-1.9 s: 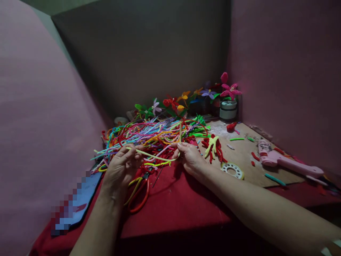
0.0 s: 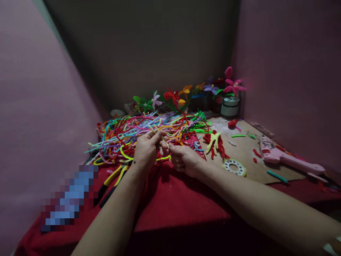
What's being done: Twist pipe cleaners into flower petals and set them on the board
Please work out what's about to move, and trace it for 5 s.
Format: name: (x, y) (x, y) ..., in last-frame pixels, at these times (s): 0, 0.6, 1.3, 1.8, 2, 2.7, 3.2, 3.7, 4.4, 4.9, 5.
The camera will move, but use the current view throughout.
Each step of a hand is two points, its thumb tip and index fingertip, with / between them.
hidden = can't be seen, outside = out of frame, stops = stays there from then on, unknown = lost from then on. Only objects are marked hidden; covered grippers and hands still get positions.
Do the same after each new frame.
pale yellow pipe cleaner: (166, 144) (164, 141) (162, 131) (160, 130) (159, 129) (158, 131) (164, 135) (165, 137) stops
left hand: (165, 131)/(166, 135) (161, 130)/(163, 131) (170, 138)/(170, 141) (172, 140)/(170, 142) (170, 138)/(169, 142) (170, 137)/(168, 141) (171, 138)/(170, 140) (172, 139)/(170, 143) (173, 141)/(170, 145) (157, 134)/(147, 120) (155, 133)/(147, 120)
right hand: (169, 144)/(170, 153) (172, 144)/(165, 148) (170, 148)/(169, 152) (170, 152)/(170, 150) (168, 150)/(170, 154) (169, 148)/(170, 147) (169, 149)/(172, 150) (170, 148)/(171, 152) (172, 145)/(172, 148) stops

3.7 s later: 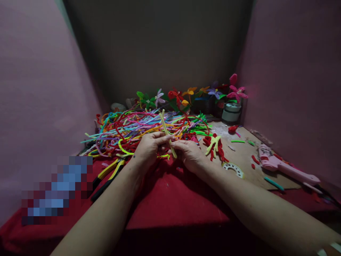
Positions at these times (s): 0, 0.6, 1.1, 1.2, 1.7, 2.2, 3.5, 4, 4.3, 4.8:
pale yellow pipe cleaner: (167, 134) (168, 134) (169, 135) (169, 134) (171, 134) (171, 138) (168, 141) (163, 147) (168, 139) (167, 141)
left hand: (174, 137)/(171, 140) (174, 139)/(171, 143) (158, 130)/(150, 116) (157, 129)/(149, 115) (171, 138)/(172, 138) (170, 143)/(170, 146) (167, 145)/(167, 147) (170, 143)/(164, 149) (168, 138)/(166, 138) (166, 139)/(167, 139)

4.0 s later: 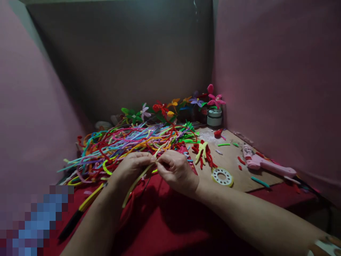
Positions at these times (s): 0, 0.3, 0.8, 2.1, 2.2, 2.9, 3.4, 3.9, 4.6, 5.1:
pale yellow pipe cleaner: (150, 164) (153, 156) (153, 158) (156, 164) (157, 164) (158, 166) (159, 170) (158, 166) (159, 176) (165, 153)
left hand: (157, 159)/(151, 167) (153, 155)/(152, 155) (151, 156)/(153, 155) (156, 160)/(153, 167) (155, 160)/(153, 166) (155, 157)/(155, 161) (157, 158)/(154, 160) (156, 154)/(158, 157) (162, 157)/(159, 161) (167, 161)/(165, 168)
right hand: (158, 163)/(161, 171) (156, 159)/(158, 166) (155, 159)/(156, 166) (158, 158)/(159, 159) (159, 158)/(160, 161) (155, 165)/(156, 169) (152, 165)/(154, 171) (154, 167)/(154, 173) (154, 168)/(155, 171) (162, 152)/(164, 155)

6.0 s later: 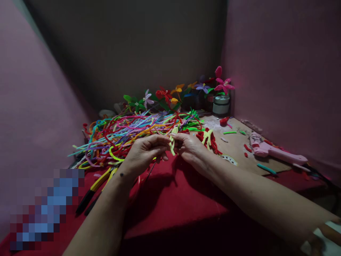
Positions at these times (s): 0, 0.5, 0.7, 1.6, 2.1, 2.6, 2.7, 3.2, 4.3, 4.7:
pale yellow pipe cleaner: (173, 140) (171, 140) (171, 139) (166, 142) (165, 140) (165, 138) (164, 139) (163, 138) (169, 143) (169, 143)
left hand: (169, 149)/(172, 143) (170, 148)/(175, 148) (171, 148)/(174, 149) (162, 148)/(164, 150) (163, 151)/(163, 153) (166, 145)/(162, 141) (166, 142)/(160, 137) (170, 144)/(163, 144) (170, 146)/(167, 150) (168, 148)/(167, 151)
right hand: (171, 135)/(174, 137) (170, 137)/(173, 138) (168, 139)/(173, 140) (166, 144)/(168, 149) (167, 146)/(169, 152) (165, 141)/(166, 146) (165, 140)/(165, 144) (163, 143)/(162, 146) (168, 134)/(170, 138) (169, 134)/(169, 131)

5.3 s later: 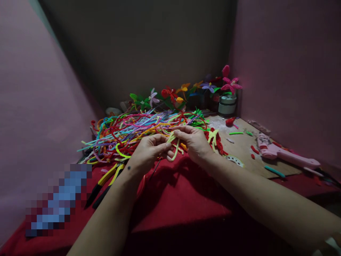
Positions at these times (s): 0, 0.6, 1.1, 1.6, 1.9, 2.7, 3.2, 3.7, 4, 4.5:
pale yellow pipe cleaner: (173, 141) (166, 135) (165, 132) (167, 133) (167, 133) (170, 133) (173, 142) (173, 138) (173, 138) (173, 141)
left hand: (174, 144)/(172, 145) (168, 139)/(165, 140) (168, 139)/(165, 141) (171, 141)/(168, 142) (171, 142)/(169, 141) (171, 141)/(171, 140) (173, 146)/(172, 148) (169, 146)/(165, 147) (168, 146)/(164, 149) (176, 146)/(174, 149)
right hand: (174, 132)/(174, 129) (168, 140)/(169, 142) (169, 139)/(172, 140) (170, 135)/(174, 140) (170, 136)/(173, 141) (169, 139)/(174, 143) (172, 132)/(174, 136) (178, 128)/(180, 132) (177, 130)/(179, 133) (174, 133)/(176, 136)

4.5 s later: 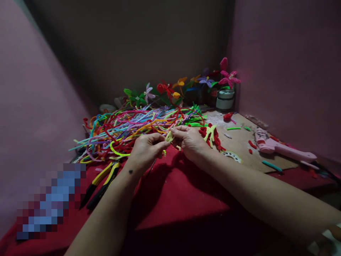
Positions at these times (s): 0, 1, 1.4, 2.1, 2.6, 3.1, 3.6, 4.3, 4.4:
pale yellow pipe cleaner: (169, 138) (170, 138) (171, 138) (164, 130) (160, 144) (161, 142) stops
left hand: (172, 143)/(170, 146) (172, 142)/(166, 150) (172, 144)/(166, 152) (166, 137)/(164, 143) (160, 134)/(160, 141) (161, 134)/(161, 141) (165, 137)/(164, 144) (162, 135)/(159, 141) (163, 135)/(161, 141)
right hand: (170, 130)/(173, 133) (169, 128)/(175, 136) (173, 129)/(181, 135) (164, 134)/(163, 139) (160, 144)/(162, 154) (159, 144)/(162, 156) (162, 146)/(165, 155) (161, 144)/(163, 149) (162, 142)/(163, 149)

